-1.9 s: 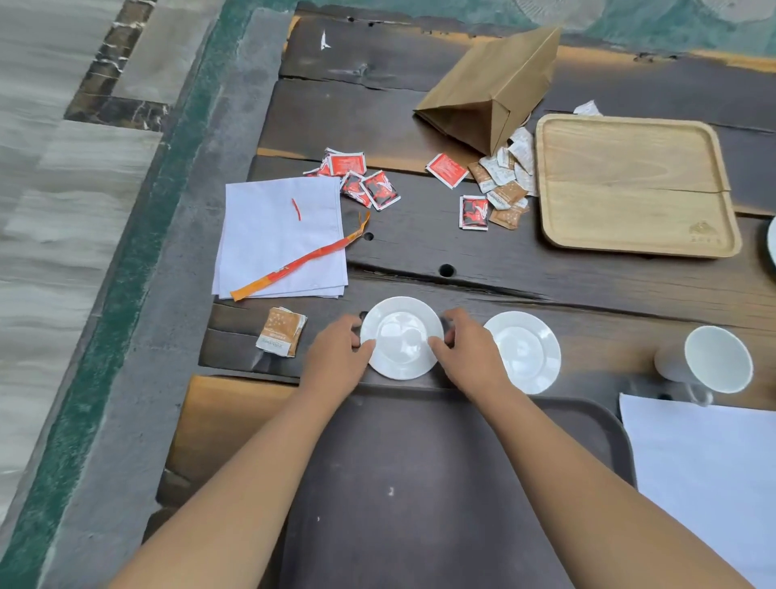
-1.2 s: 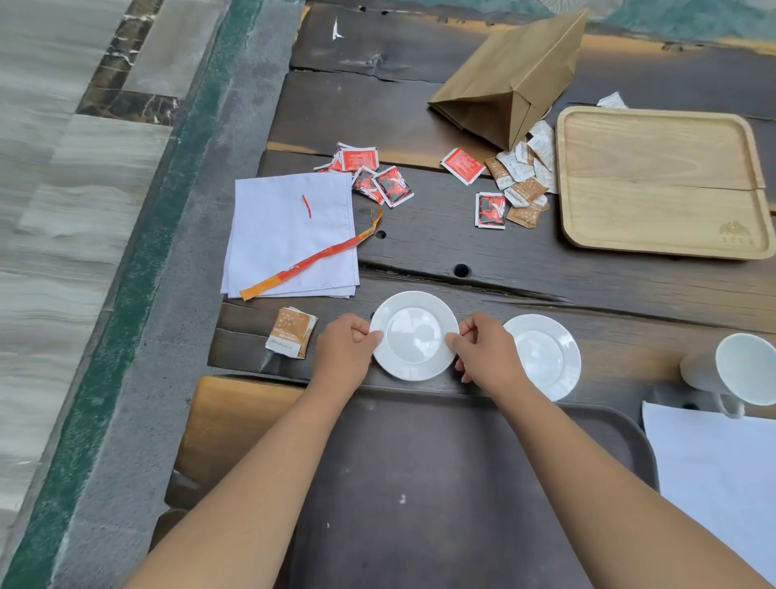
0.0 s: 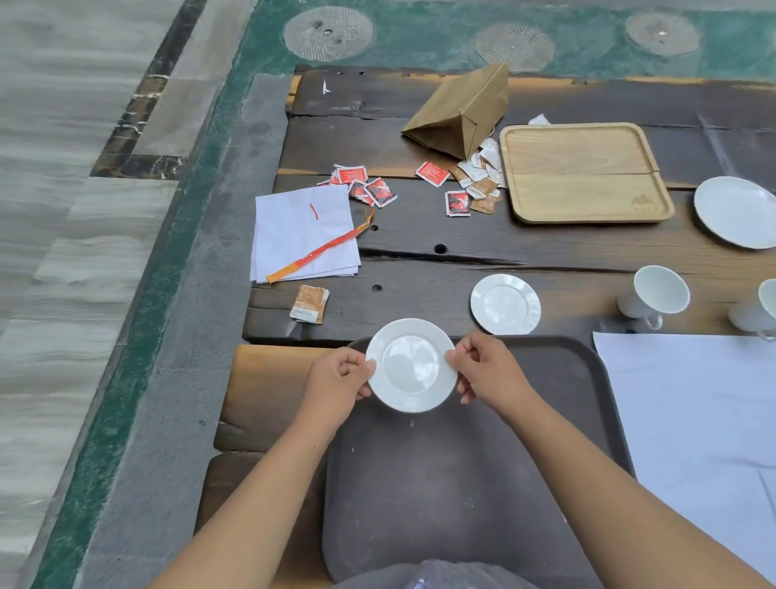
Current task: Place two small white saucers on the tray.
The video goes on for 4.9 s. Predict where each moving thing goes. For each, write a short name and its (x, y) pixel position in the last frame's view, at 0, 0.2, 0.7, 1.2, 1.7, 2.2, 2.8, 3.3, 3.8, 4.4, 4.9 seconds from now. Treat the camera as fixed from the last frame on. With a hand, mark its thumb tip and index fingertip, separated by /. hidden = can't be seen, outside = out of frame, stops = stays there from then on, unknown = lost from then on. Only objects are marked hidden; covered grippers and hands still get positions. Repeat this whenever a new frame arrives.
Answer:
small white saucer: (411, 364) (411, 375) (412, 388) (412, 384) stops
left hand: (367, 365)/(368, 371) (369, 372)/(368, 378) (375, 382)/(368, 390) (377, 378)/(369, 385) (378, 379)/(367, 387) (383, 382)/(373, 380) (434, 395)/(428, 374) (474, 386)/(465, 365) (484, 337)/(473, 325) (477, 307)/(471, 303) (474, 306)/(471, 308)
right hand: (450, 355)/(457, 364) (448, 367)/(454, 376) (447, 380)/(456, 390) (446, 378)/(455, 385) (447, 377)/(456, 384) (450, 380)/(462, 378) (504, 411)/(517, 382) (550, 407)/(563, 384) (554, 346)/(563, 333) (539, 313)/(547, 306) (536, 307)/(541, 308)

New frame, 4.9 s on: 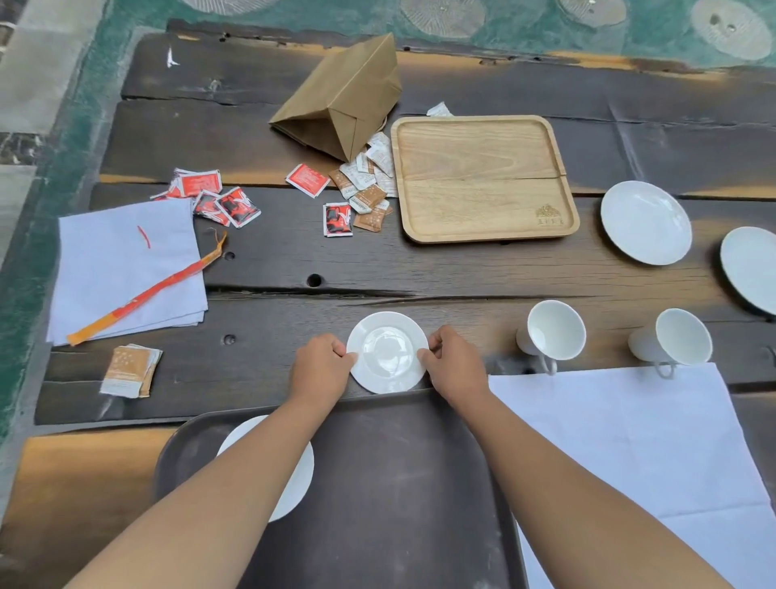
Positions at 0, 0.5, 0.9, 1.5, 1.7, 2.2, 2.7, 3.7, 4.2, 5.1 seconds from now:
small white saucer: (388, 352) (387, 346) (390, 375) (393, 465) (395, 474) (399, 463) (402, 453) (399, 448) (399, 450) (394, 442)
left hand: (351, 354)/(344, 360) (347, 345)/(343, 351) (341, 376)/(337, 383) (339, 468)/(335, 478) (344, 476)/(337, 487) (352, 472)/(345, 476) (359, 459)/(352, 464) (358, 454)/(349, 462) (359, 460)/(346, 450) (355, 522)/(351, 485)
right hand: (423, 351)/(430, 351) (426, 343)/(432, 347) (435, 376)/(443, 379) (444, 463)/(453, 472) (445, 468)/(456, 480) (441, 455)/(451, 465) (441, 444)/(452, 454) (439, 441)/(451, 454) (437, 446)/(453, 452) (417, 543)/(435, 488)

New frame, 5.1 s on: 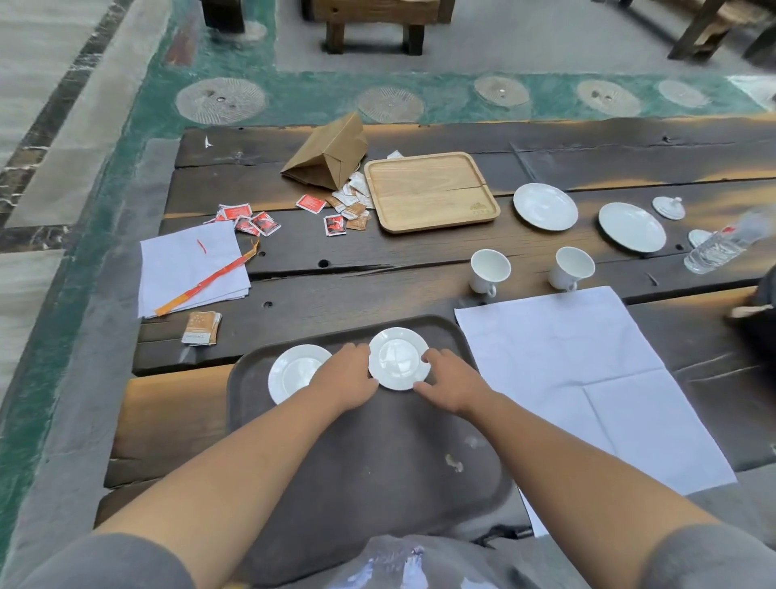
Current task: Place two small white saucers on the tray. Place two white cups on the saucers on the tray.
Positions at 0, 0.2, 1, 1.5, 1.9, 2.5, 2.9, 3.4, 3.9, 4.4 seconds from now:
white cup with handle: (489, 271) (489, 271) (489, 271) (489, 271) (489, 268) (489, 268) (489, 267) (518, 279) (526, 318) (450, 328)
left hand: (374, 375)/(368, 360) (385, 373)/(378, 354) (496, 322)/(479, 314) (494, 300)/(476, 280) (498, 295)/(480, 259) (498, 294)/(484, 257) (498, 294)/(480, 264) (536, 307)/(512, 274) (545, 353)/(520, 315) (470, 362)/(445, 326)
right hand: (416, 383)/(424, 359) (434, 381)/(442, 359) (535, 318)/(535, 305) (510, 281)/(511, 265) (499, 271)/(496, 261) (494, 278)/(489, 258) (494, 276)/(489, 258) (525, 288)/(515, 271) (539, 323)/(520, 314) (457, 334)/(446, 325)

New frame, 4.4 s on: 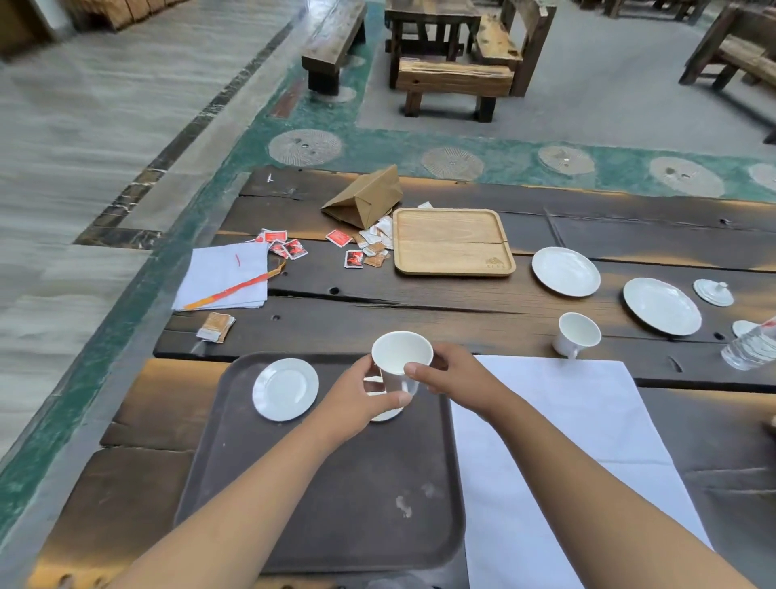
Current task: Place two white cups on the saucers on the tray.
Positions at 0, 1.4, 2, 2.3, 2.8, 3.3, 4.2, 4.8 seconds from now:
white cup with handle: (401, 359) (277, 359) (282, 368) (279, 373) stops
left hand: (410, 395)/(400, 359) (274, 389)/(275, 360) (279, 400)/(277, 364) (278, 408)/(275, 363) (274, 409)/(267, 368) (264, 429)/(256, 397) (403, 428)/(400, 408) (532, 408)/(525, 387)
right hand: (403, 365)/(400, 357) (270, 369)/(278, 354) (275, 380)/(289, 360) (272, 389)/(287, 362) (274, 392)/(284, 364) (296, 425)/(313, 391) (472, 424)/(479, 410) (588, 417)/(591, 407)

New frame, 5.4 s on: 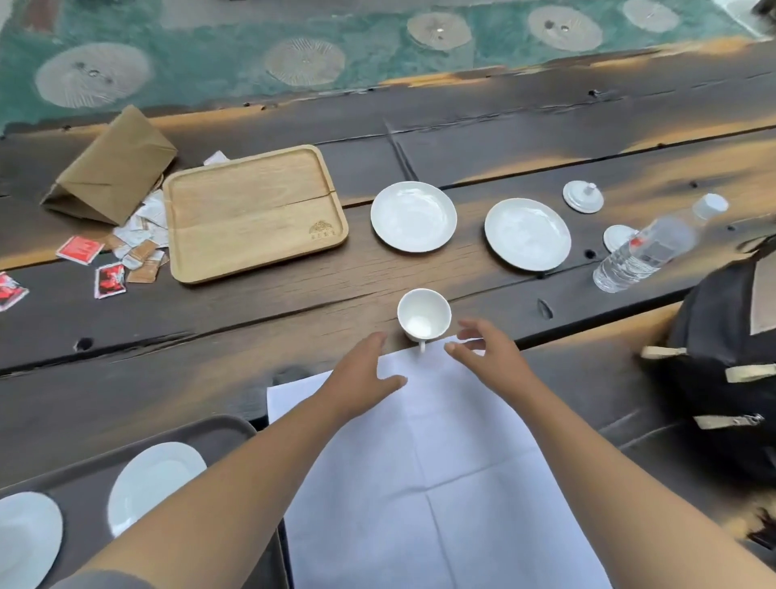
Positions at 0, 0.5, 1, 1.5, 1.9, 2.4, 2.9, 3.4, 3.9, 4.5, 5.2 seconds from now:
white cup with handle: (424, 317) (424, 318) (413, 320) (361, 377) (261, 478) (124, 573) outside (71, 530) (129, 492) (136, 492) (135, 498)
left hand: (404, 377)/(386, 333) (426, 355)/(415, 301) (417, 359)/(407, 311) (371, 430)/(353, 372) (263, 566)/(255, 486) outside/(123, 582) outside outside/(75, 533) (114, 561)/(119, 493) (129, 550)/(127, 483) (134, 553)/(129, 487)
right hand: (446, 345)/(456, 322) (429, 334)/(433, 304) (417, 333)/(417, 307) (365, 393)/(361, 373) (257, 507)/(260, 481) outside/(115, 585) outside (41, 567)/(50, 546) (117, 522)/(132, 483) (128, 520)/(134, 478) (132, 529)/(122, 489)

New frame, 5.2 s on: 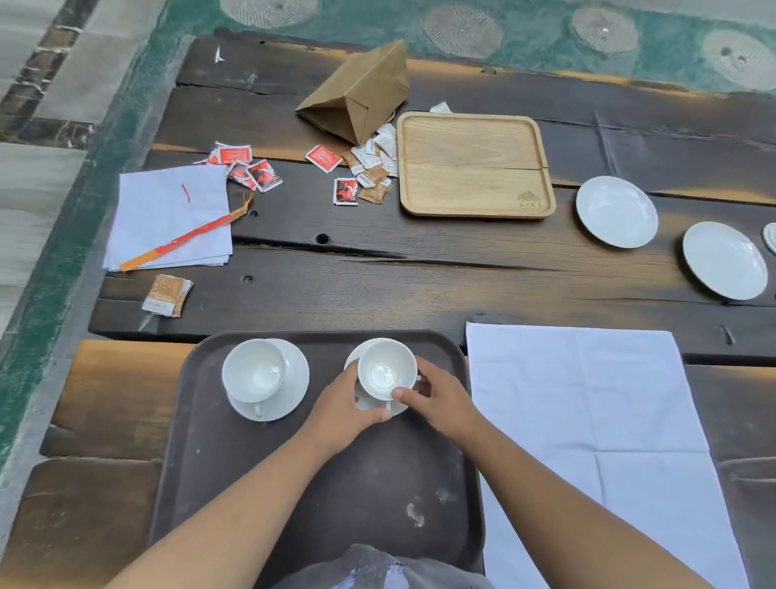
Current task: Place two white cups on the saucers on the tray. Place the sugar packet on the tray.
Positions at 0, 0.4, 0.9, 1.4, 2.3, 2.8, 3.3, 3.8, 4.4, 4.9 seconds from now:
left hand: (391, 410)/(380, 361) (382, 426)/(362, 365) (365, 464)/(352, 402) (350, 482)/(342, 429) (253, 506)/(247, 460) (108, 472)/(106, 441) (115, 359)/(118, 341) (153, 299)/(155, 297) (160, 303)/(156, 303) (146, 352)/(138, 331)
right hand: (391, 392)/(391, 359) (398, 392)/(406, 365) (417, 452)/(426, 414) (421, 477)/(433, 439) (316, 507)/(332, 470) (138, 475)/(162, 441) (148, 337)/(174, 322) (182, 301)/(184, 305) (181, 298)/(187, 298) (174, 297)/(181, 297)

